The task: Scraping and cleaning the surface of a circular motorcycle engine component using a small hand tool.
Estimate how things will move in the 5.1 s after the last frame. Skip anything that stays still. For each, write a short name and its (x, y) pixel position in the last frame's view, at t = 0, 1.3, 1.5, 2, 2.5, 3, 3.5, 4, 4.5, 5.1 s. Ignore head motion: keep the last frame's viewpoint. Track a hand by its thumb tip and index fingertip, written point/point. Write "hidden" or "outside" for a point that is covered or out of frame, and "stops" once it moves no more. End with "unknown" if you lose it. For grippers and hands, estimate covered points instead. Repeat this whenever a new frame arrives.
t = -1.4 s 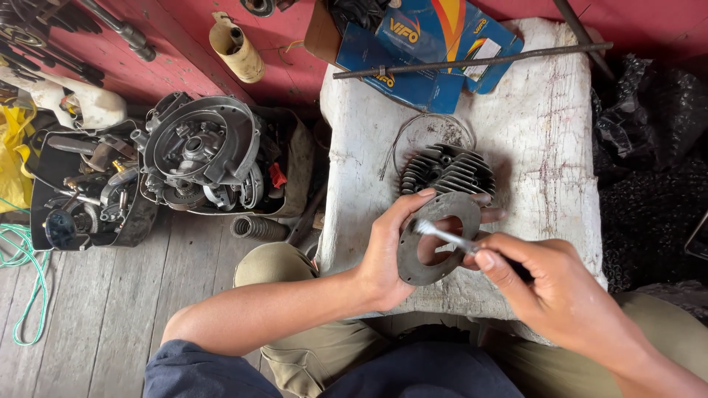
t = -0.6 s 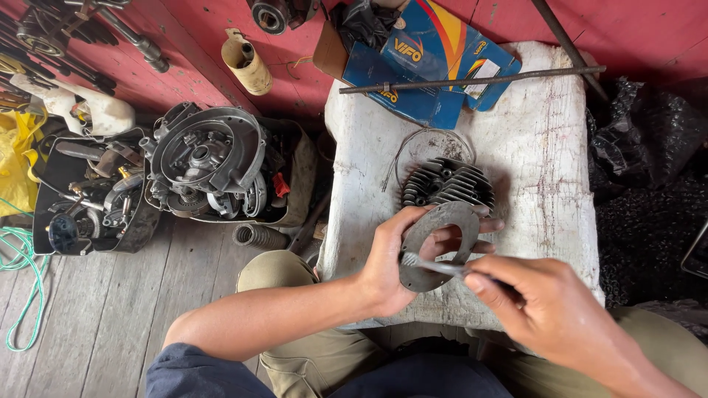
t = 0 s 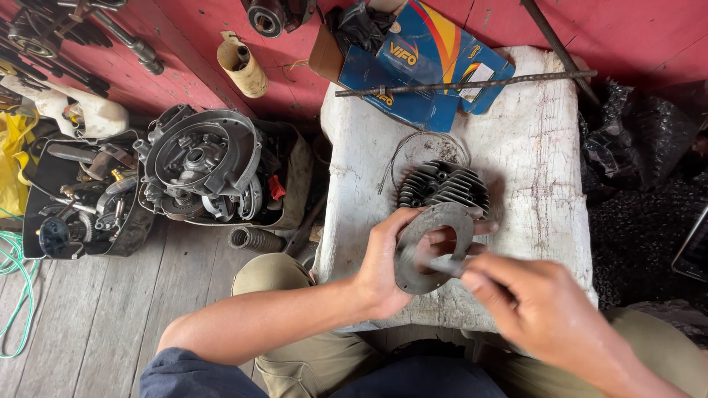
gray metal ring plate: (434, 248) (403, 214) (410, 225) (396, 212) (400, 219) (404, 223) (400, 224) (394, 217) (402, 227) (400, 225)
toothbrush: (458, 269) (460, 277) (451, 282) (470, 274) (461, 280) (472, 281) (455, 286) (482, 281) (454, 289) (460, 286)
left hand: (424, 211)/(479, 222) (374, 174)/(440, 168) (388, 186)/(448, 186) (366, 171)/(428, 166) (376, 182)/(431, 175) (383, 183)/(435, 182) (377, 186)/(432, 181) (368, 179)/(425, 172) (378, 191)/(432, 184) (375, 188)/(429, 181)
right hand: (469, 284)/(463, 278) (472, 291)/(475, 288) (463, 293)/(462, 289) (485, 290)/(481, 278) (475, 295)/(472, 282) (488, 293)/(480, 281) (469, 298)/(466, 290) (495, 291)/(493, 279) (469, 303)/(463, 289) (474, 301)/(472, 285)

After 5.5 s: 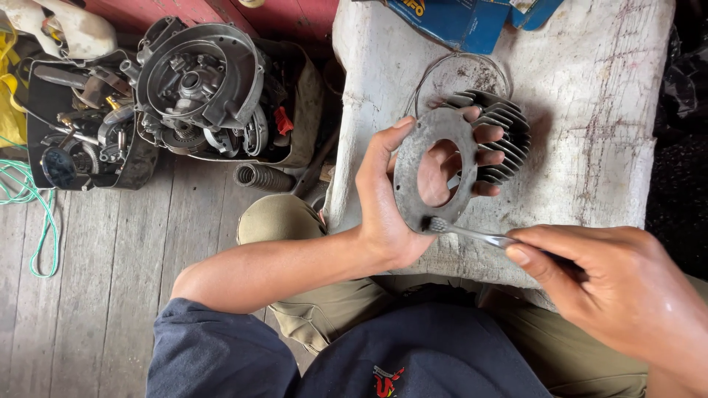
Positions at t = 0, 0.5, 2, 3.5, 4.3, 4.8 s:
gray metal ring plate: (436, 170) (434, 173) (458, 201) (434, 172) (426, 166) (426, 166)
toothbrush: (499, 241) (492, 242) (493, 216) (518, 228) (532, 220) (508, 221)
left hand: (408, 122)/(480, 114) (407, 126)/(477, 116) (452, 151)/(504, 163) (406, 119)/(482, 114) (395, 114)/(471, 106) (403, 118)/(472, 111)
right hand: (519, 259)/(513, 239) (515, 260)/(512, 239) (509, 234)/(506, 235) (536, 245)/(535, 230) (547, 236)/(547, 222) (519, 237)/(519, 221)

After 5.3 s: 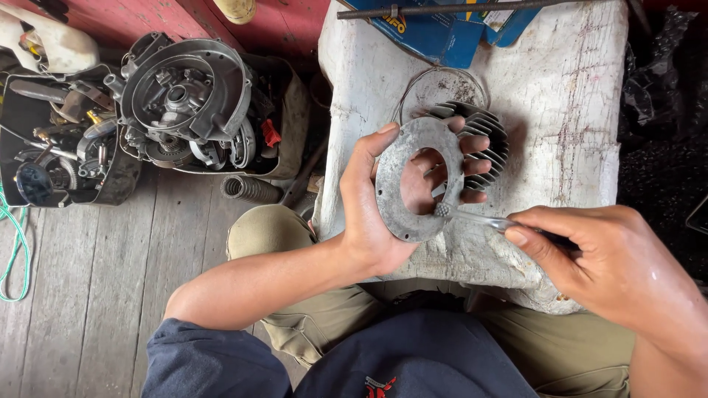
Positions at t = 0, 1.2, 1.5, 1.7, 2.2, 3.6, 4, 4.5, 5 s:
gray metal ring plate: (419, 179) (405, 157) (406, 164) (413, 175) (420, 185) (397, 163) (410, 175) (438, 197) (436, 197)
toothbrush: (501, 224) (487, 223) (496, 211) (496, 211) (486, 214) (487, 213) (456, 240) (473, 219) (458, 238)
left hand: (394, 128)/(463, 126) (362, 112)/(456, 89) (363, 127)/(458, 91) (382, 162)/(456, 105) (399, 200)/(455, 114) (358, 123)/(440, 92) (381, 135)/(452, 114) (427, 153)/(489, 152) (422, 143)/(489, 153)
right hand: (514, 239)/(512, 229) (501, 239)/(493, 238) (505, 229)/(518, 243) (505, 226)/(515, 249) (498, 232)/(509, 253) (494, 231)/(501, 235) (467, 252)/(474, 257) (486, 236)/(494, 241) (475, 251)/(477, 249)

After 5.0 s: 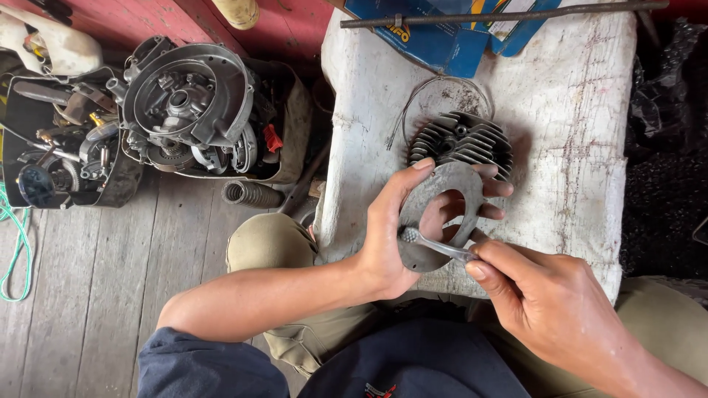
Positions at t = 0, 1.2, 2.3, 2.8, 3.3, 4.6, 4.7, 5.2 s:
gray metal ring plate: (440, 217) (443, 219) (443, 216) (447, 219) (447, 221) (418, 191) (415, 189) (411, 182)
toothbrush: (462, 255) (508, 208) (473, 241) (498, 216) (474, 244) (477, 253) (477, 252) (482, 247)
left hand: (427, 162)/(495, 173) (433, 165)/(505, 172) (438, 161)/(499, 176) (448, 167)/(496, 185) (445, 165)/(504, 188) (395, 137)/(467, 139) (385, 136)/(459, 130) (379, 128)/(456, 120)
right hand: (479, 270)/(481, 268) (523, 226)/(523, 236) (489, 261)/(495, 266) (512, 236)/(513, 233) (488, 261)/(490, 257) (494, 268)/(499, 265) (493, 266)/(496, 265) (494, 262)/(502, 268)

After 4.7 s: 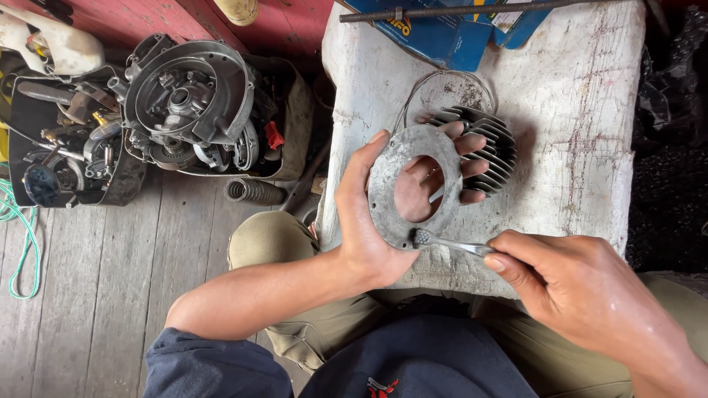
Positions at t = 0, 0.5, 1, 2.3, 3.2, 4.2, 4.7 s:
gray metal ring plate: (415, 188) (410, 181) (424, 201) (413, 193) (429, 212) (424, 207) (402, 186)
toothbrush: (479, 250) (484, 245) (461, 255) (468, 256) (465, 255) (459, 258) (467, 255)
left hand: (384, 135)/(460, 127) (378, 126)/(457, 118) (399, 146)/(475, 144) (378, 142)/(461, 131) (404, 157)/(475, 159) (397, 152)/(472, 152) (365, 135)/(446, 122)
right hand: (495, 265)/(499, 263) (497, 261)/(505, 266) (472, 268)/(486, 277) (483, 269)/(492, 278) (480, 269)/(490, 276) (472, 269)/(488, 283) (480, 268)/(492, 278)

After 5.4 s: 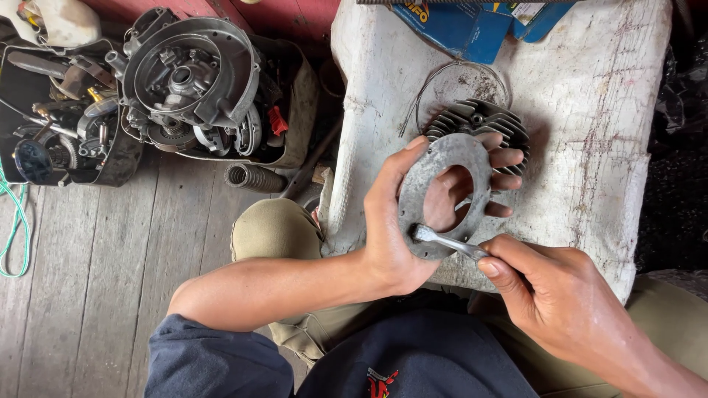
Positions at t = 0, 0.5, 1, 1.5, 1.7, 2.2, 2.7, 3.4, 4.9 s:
gray metal ring plate: (444, 197) (441, 198) (422, 177) (444, 197) (456, 204) (466, 215) stops
toothbrush: (472, 251) (470, 253) (475, 250) (473, 249) (482, 238) (517, 212) (487, 245) (507, 232) (507, 216)
left hand: (423, 138)/(500, 142) (413, 138)/(494, 140) (385, 121)/(471, 114) (424, 140)/(501, 144) (445, 147)/(515, 162) (465, 157)/(533, 178) stops
right hand: (487, 265)/(502, 277) (480, 267)/(491, 278) (485, 263)/(500, 276) (487, 263)/(504, 276) (494, 256)/(509, 267) (535, 234)/(542, 239) (501, 263)/(507, 259) (520, 249)/(520, 248) (511, 233)/(508, 230)

